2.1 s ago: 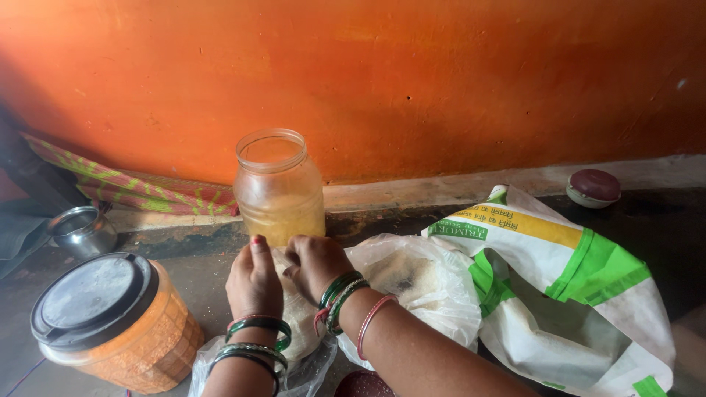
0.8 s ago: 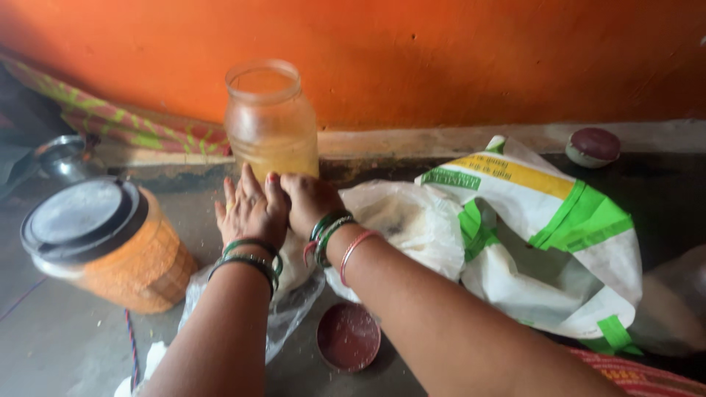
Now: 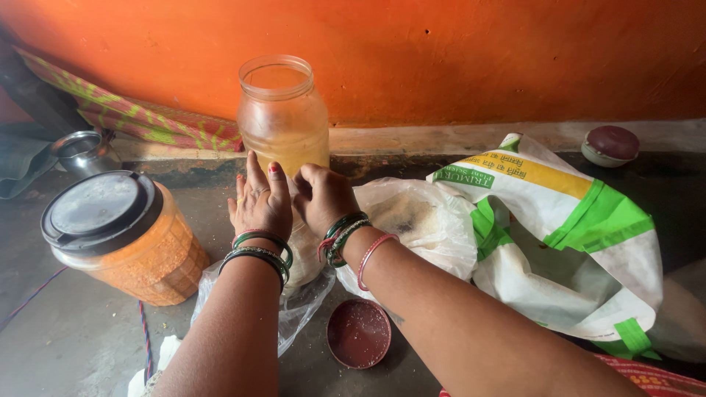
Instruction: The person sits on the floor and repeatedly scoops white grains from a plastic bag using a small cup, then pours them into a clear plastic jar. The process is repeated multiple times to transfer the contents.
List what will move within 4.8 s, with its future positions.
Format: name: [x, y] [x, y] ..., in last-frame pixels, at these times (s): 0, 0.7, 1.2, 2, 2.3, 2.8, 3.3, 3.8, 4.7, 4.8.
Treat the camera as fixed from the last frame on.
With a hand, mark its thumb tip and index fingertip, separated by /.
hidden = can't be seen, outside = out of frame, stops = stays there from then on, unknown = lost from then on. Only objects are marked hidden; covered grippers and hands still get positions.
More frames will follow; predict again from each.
small translucent plastic cup: hidden [292, 180] [347, 170] hidden hidden hidden [399, 209] [401, 212] [384, 228] [383, 228]
left hand: [276, 165]/[247, 152] [279, 166]/[250, 155] [285, 167]/[255, 156] [308, 182]/[273, 162] [308, 183]/[275, 163] [307, 184]/[276, 164] [380, 205]/[366, 170] [376, 225]/[357, 222] [372, 210]/[359, 212] [367, 207]/[356, 210]
right hand: [295, 195]/[299, 185] [294, 192]/[302, 183] [356, 174]/[360, 173] [397, 218]/[405, 216] [408, 214]/[417, 211] [409, 205]/[410, 201] [401, 213]/[405, 205] [405, 214]/[408, 204] [391, 229]/[385, 225] [393, 229]/[388, 225]

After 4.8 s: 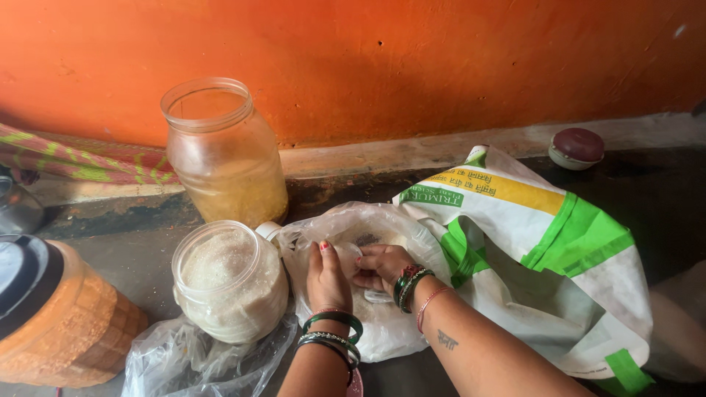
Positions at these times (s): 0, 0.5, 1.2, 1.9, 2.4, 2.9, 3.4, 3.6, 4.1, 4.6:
small translucent plastic cup: [347, 258] [346, 253] [273, 215] [195, 244] [199, 245] [224, 228] [246, 212] [289, 200] [351, 222] [365, 250]
left hand: [323, 241]/[315, 242] [315, 232]/[324, 235] [206, 191]/[260, 198] [133, 213]/[179, 231] [153, 217]/[184, 223] [183, 228]/[176, 227] [193, 202]/[172, 187] [244, 196]/[214, 177] [344, 228]/[322, 215] [343, 259]/[330, 264]
right hand: [358, 258]/[353, 254] [358, 254]/[350, 247] [294, 214]/[286, 210] [208, 253]/[208, 236] [209, 255]/[205, 241] [200, 259]/[201, 247] [254, 229]/[261, 218] [295, 216]/[299, 208] [356, 235]/[362, 227] [370, 260]/[376, 249]

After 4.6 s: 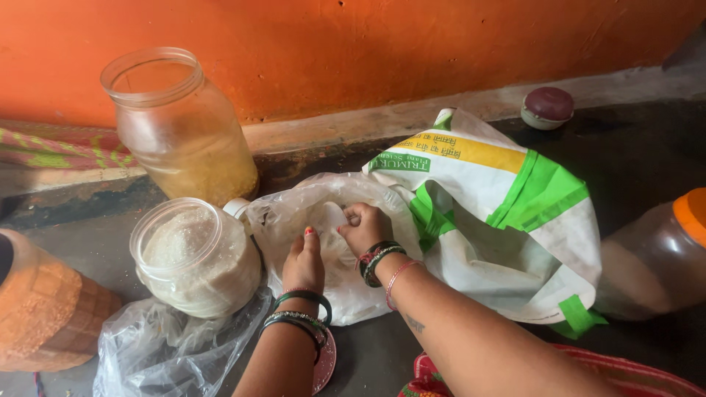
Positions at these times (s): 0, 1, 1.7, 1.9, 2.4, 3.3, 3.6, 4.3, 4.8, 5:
small translucent plastic cup: [333, 218] hidden [315, 231] [313, 225] [291, 205] [168, 182] [161, 191] [170, 211] [172, 197] [181, 175]
left hand: [310, 228]/[301, 235] [315, 232]/[293, 239] [287, 224]/[296, 229] [282, 217]/[298, 219] [249, 191]/[281, 194] [96, 169]/[143, 181] [99, 181]/[131, 189] [102, 184]/[130, 197] [105, 181]/[130, 189] [116, 178]/[133, 172]
right hand: [338, 228]/[344, 217] [329, 256]/[328, 254] [329, 234]/[324, 230] [326, 228]/[320, 218] [305, 214]/[299, 193] [181, 196]/[178, 158] [182, 204]/[171, 171] [181, 208]/[168, 194] [182, 204]/[180, 189] [198, 194]/[200, 182]

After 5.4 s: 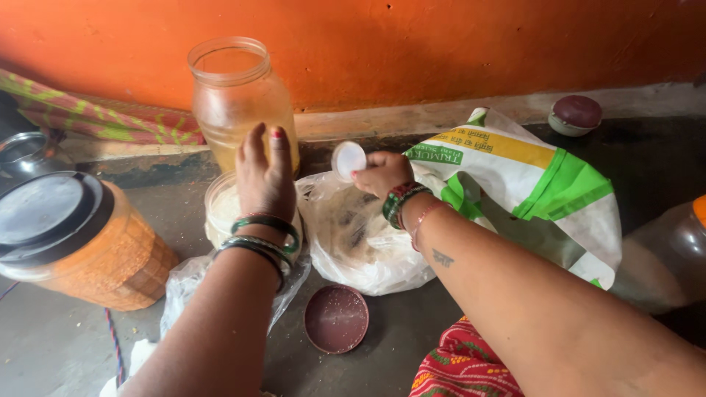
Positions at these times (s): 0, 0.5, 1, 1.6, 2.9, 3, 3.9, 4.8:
small translucent plastic cup: [349, 160] [371, 189] [374, 183] [367, 186] [367, 196] [365, 195] [266, 177] [242, 185]
left hand: [275, 130]/[258, 124] [353, 194]/[347, 187] [355, 203]/[341, 190] [356, 197]/[347, 192] [354, 188]/[333, 186] [347, 182]/[331, 185] [217, 150]/[241, 171] [201, 158]/[221, 174]
right hand: [352, 172]/[356, 169] [376, 200]/[379, 193] [380, 183]/[381, 175] [371, 192]/[371, 187] [377, 200]/[372, 200] [376, 200]/[371, 198] [274, 180]/[269, 164] [258, 189]/[243, 174]

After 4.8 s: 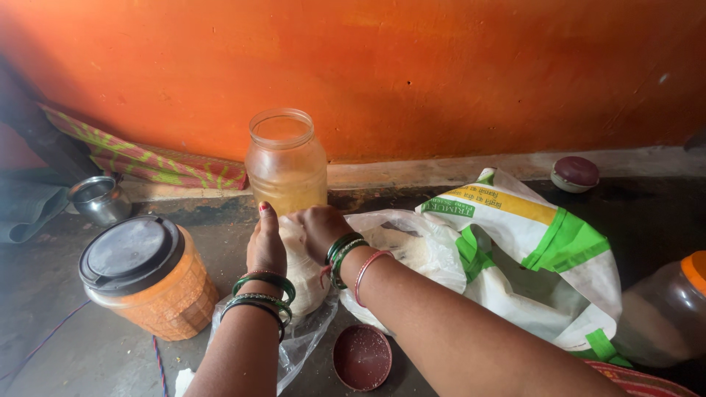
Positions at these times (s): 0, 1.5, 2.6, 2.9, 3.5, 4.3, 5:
small translucent plastic cup: [290, 226] [290, 228] [379, 216] [397, 232] [403, 229] [399, 254] [394, 256]
left hand: [262, 203]/[270, 215] [288, 225]/[267, 213] [314, 223]/[291, 213] [327, 226]/[298, 212] [398, 248]/[379, 215] [374, 261]/[355, 264] [368, 257]/[360, 261]
right hand: [303, 230]/[291, 217] [305, 230]/[297, 218] [382, 230]/[382, 221] [399, 243]/[399, 234] [405, 240]/[406, 234] [408, 263]/[400, 252] [399, 267]/[395, 256]

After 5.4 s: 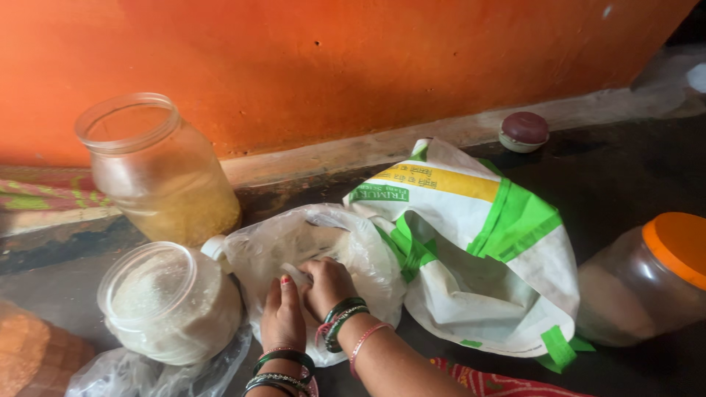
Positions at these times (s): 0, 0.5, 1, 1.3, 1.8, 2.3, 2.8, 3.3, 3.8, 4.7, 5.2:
small translucent plastic cup: [296, 277] [301, 280] [306, 277] [299, 277] [298, 280] [300, 278] [295, 269] [255, 228] [135, 226] [128, 263] [180, 228]
left hand: [286, 278]/[278, 277] [287, 268]/[290, 274] [280, 260]/[285, 266] [267, 261]/[283, 267] [264, 266]/[285, 277] [260, 265]/[289, 281] [256, 256]/[281, 268] [188, 207]/[232, 223] [33, 209]/[115, 219] [57, 244]/[108, 251] [110, 257]/[124, 252]
right hand: [305, 279]/[302, 267] [302, 291]/[306, 279] [310, 283]/[309, 276] [311, 280]/[309, 275] [312, 280]/[308, 264] [312, 279]/[309, 261] [309, 272]/[303, 255] [270, 228]/[270, 209] [150, 230]/[154, 199] [148, 272]/[139, 258] [191, 245]/[196, 227]

